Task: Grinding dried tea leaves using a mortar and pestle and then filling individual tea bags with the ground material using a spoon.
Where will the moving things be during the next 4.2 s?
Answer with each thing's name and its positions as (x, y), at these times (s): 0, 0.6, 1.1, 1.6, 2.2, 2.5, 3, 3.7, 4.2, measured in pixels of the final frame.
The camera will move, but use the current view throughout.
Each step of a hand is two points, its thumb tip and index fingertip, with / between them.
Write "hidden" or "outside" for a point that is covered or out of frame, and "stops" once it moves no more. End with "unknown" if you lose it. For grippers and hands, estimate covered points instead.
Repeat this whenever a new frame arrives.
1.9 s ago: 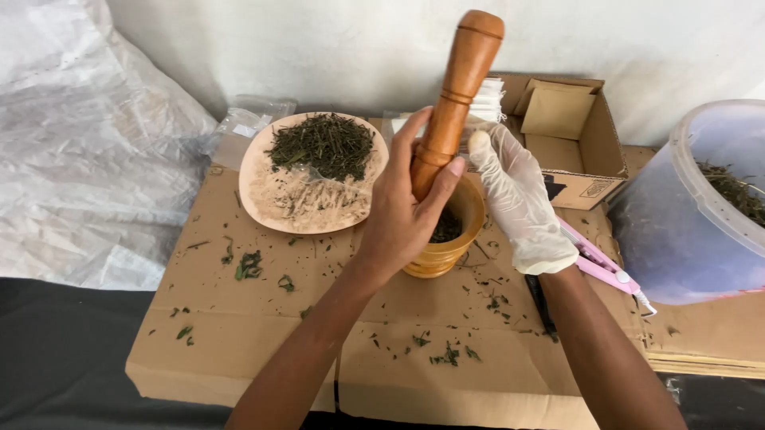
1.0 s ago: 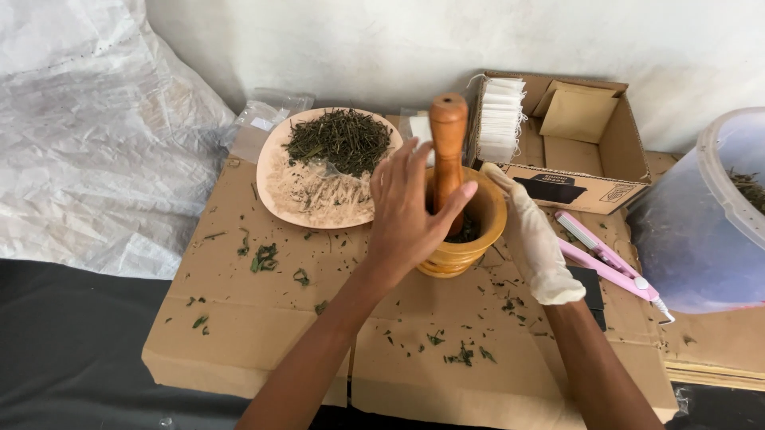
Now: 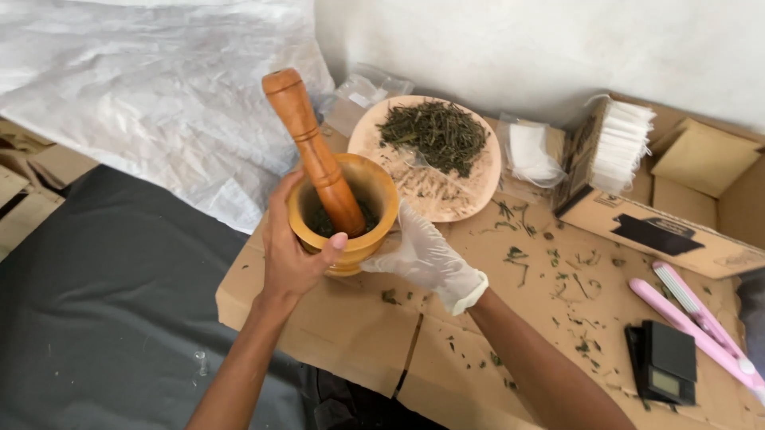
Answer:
wooden pestle: (316, 155) (290, 161) stops
wooden mortar: (344, 213) (329, 208) stops
pink plate of dried tea leaves: (426, 159) (426, 159) (426, 159) (431, 160) (476, 147) (522, 158) (566, 288) (525, 288) (534, 285)
clear plastic spoon: hidden hidden hidden (427, 168) (446, 146) (489, 155) (516, 269) (489, 271) (492, 262)
left hand: (351, 234)/(300, 169) (324, 224)/(309, 203) (443, 198)/(461, 185) (398, 148)/(365, 136) (415, 122)/(383, 118) (460, 145)/(422, 129) (476, 298)/(438, 257) (466, 275)/(444, 240) (443, 241)/(441, 215)
right hand: (355, 244)/(377, 174) (390, 242)/(399, 190) (483, 184)/(490, 195) (474, 195)/(473, 200) (530, 177)/(530, 173) (586, 199)/(580, 195) (639, 338)/(616, 328) (590, 325)/(607, 308) (526, 278)/(543, 241)

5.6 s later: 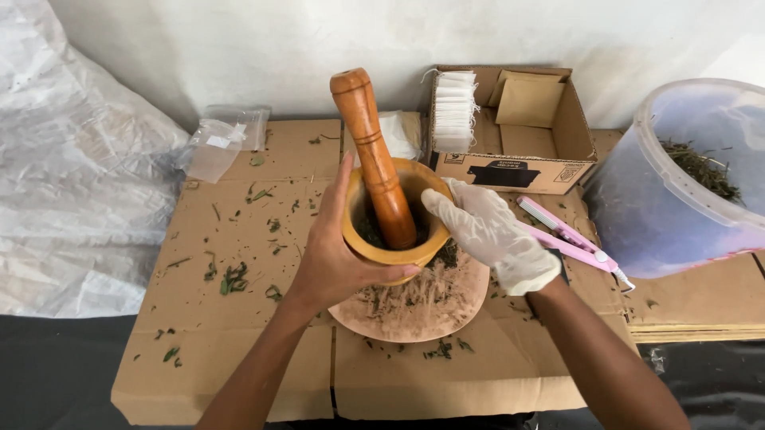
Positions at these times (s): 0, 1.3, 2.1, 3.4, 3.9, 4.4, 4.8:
wooden pestle: (375, 161) (305, 186) hidden (300, 194) stops
wooden mortar: (397, 215) (220, 237) (300, 216) (348, 230) (350, 231) (357, 233) (361, 234)
clear plastic spoon: hidden hidden (391, 258) hidden (386, 242) (396, 236) (397, 242)
ground tea leaves: (392, 229) (211, 251) (278, 217) hidden (373, 249) (384, 256) (393, 274)
left hand: (412, 271)/(344, 156) (268, 265)/(133, 216) (342, 255)/(251, 196) (399, 278)/(390, 215) (391, 281)/(394, 222) (382, 295)/(392, 234) (377, 299)/(392, 237)
right hand: (427, 188)/(426, 216) (286, 177)/(331, 142) (408, 261)/(420, 257) (400, 228)/(397, 220) (411, 238)/(413, 240) (418, 228)/(422, 230) (424, 239)/(428, 240)

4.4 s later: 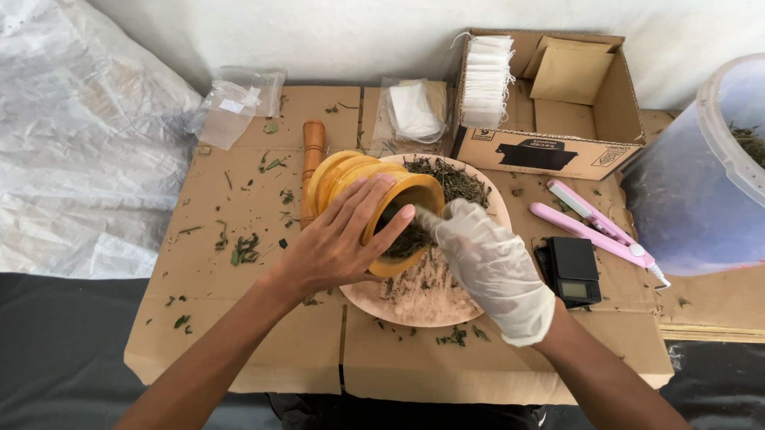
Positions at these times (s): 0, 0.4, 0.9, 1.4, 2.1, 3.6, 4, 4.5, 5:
wooden mortar: (374, 209) (379, 210) (385, 206) (382, 206) (385, 202) (384, 203) (386, 204) (388, 201) (383, 193)
clear plastic spoon: (415, 215) (417, 221) (417, 223) (418, 226) (420, 233) (413, 236) (411, 234) (409, 231) (419, 247)
ground tea leaves: (403, 236) (410, 256) (419, 267) (421, 272) stops
left hand: (398, 278)/(414, 213) (392, 281)/(413, 217) (400, 276)/(418, 221) (382, 241)/(423, 227) (373, 222)/(427, 225) (396, 235)/(428, 233) (395, 229)/(431, 236) (403, 231)/(437, 242) (402, 222)/(440, 241)
right hand: (440, 207)/(444, 209) (446, 220)/(450, 221) (440, 215)/(443, 216) (442, 229)/(445, 228) (447, 234)/(449, 231) (422, 226)/(433, 231) (440, 247)/(443, 249) (416, 244)/(421, 243) (453, 262)/(456, 256)

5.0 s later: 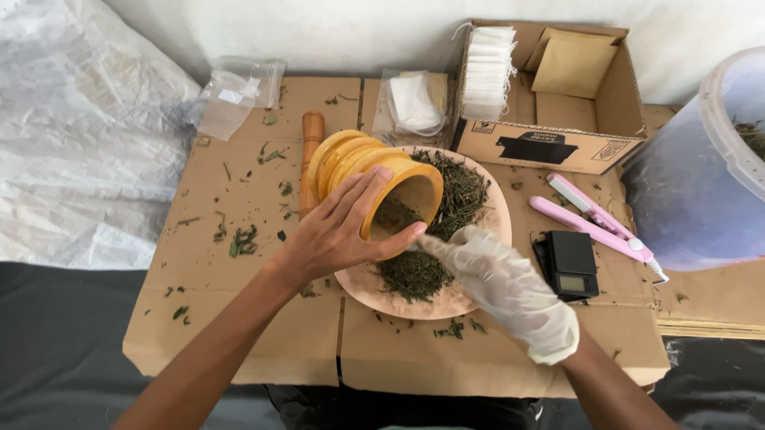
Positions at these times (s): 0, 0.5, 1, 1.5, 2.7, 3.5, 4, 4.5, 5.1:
wooden mortar: (375, 189) (375, 194) (357, 196) (362, 193) (364, 197) (230, 184) (215, 197) stops
clear plastic spoon: (414, 244) (431, 238) (448, 245) (442, 235) (398, 199) (331, 152) (374, 184) (393, 176) (441, 215)
left hand: (395, 219)/(431, 236) (390, 219)/(424, 230) (381, 226)/(399, 218) (388, 249)/(393, 212) (399, 258)/(336, 185) (273, 195)/(134, 160) (264, 211)/(134, 190) (306, 237)/(266, 220) (362, 183)/(369, 169)
right hand: (448, 259)/(451, 253) (462, 265)/(464, 257) (480, 267)/(477, 257) (471, 252)/(457, 237) (448, 224)/(432, 215) (363, 191)/(347, 173) (392, 214)/(382, 209) (398, 207)/(396, 179) (461, 205)/(451, 201)

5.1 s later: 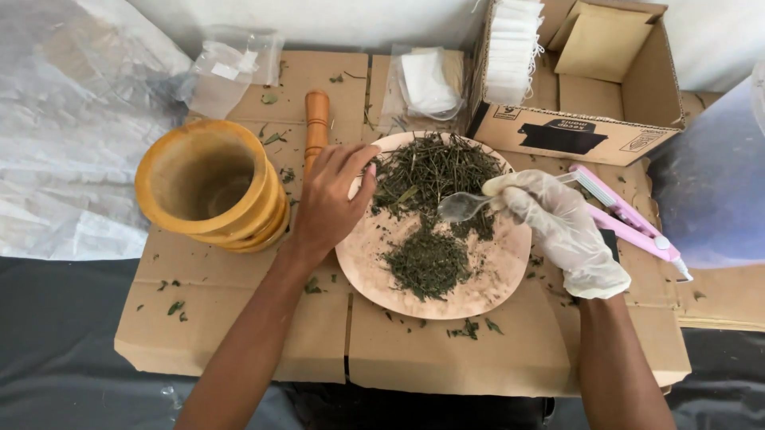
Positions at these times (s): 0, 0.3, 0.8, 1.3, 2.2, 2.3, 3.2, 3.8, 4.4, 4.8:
clear plastic spoon: (461, 207) (440, 216) (463, 227) (432, 243) (441, 234) (446, 231) (406, 208) (402, 185) (459, 202) (457, 197)
right hand: (485, 197)/(473, 192) (469, 207)/(457, 200) (485, 212)/(479, 204) (476, 244)/(461, 238) (468, 248)/(458, 234) (470, 244)/(463, 226) (440, 204)/(426, 192) (435, 181)/(426, 170) (491, 214)/(481, 197) (480, 204)/(479, 192)

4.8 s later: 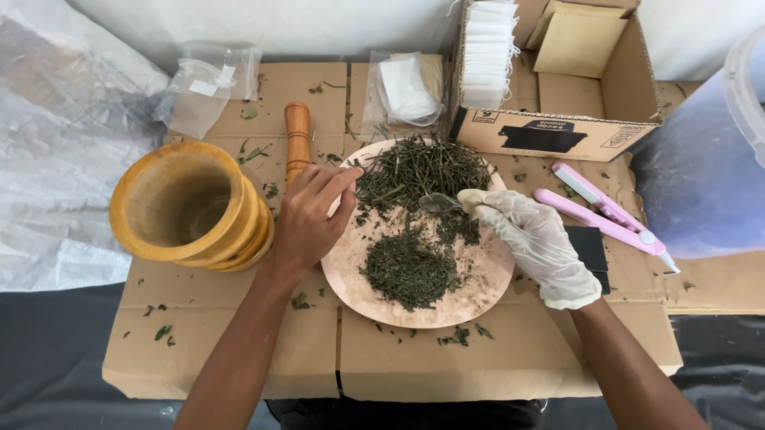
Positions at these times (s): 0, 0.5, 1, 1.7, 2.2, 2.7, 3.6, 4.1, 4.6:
clear plastic spoon: (439, 203) (430, 207) (461, 216) (476, 224) (476, 238) (453, 230) (396, 264) (428, 274) (435, 277)
right hand: (462, 209)/(461, 197) (461, 219)/(454, 204) (493, 219)/(492, 204) (523, 237)/(510, 219) (523, 239)/(509, 230) (471, 245)/(468, 239) (437, 275)/(419, 258) (466, 291)/(451, 276) (477, 285)/(461, 272)

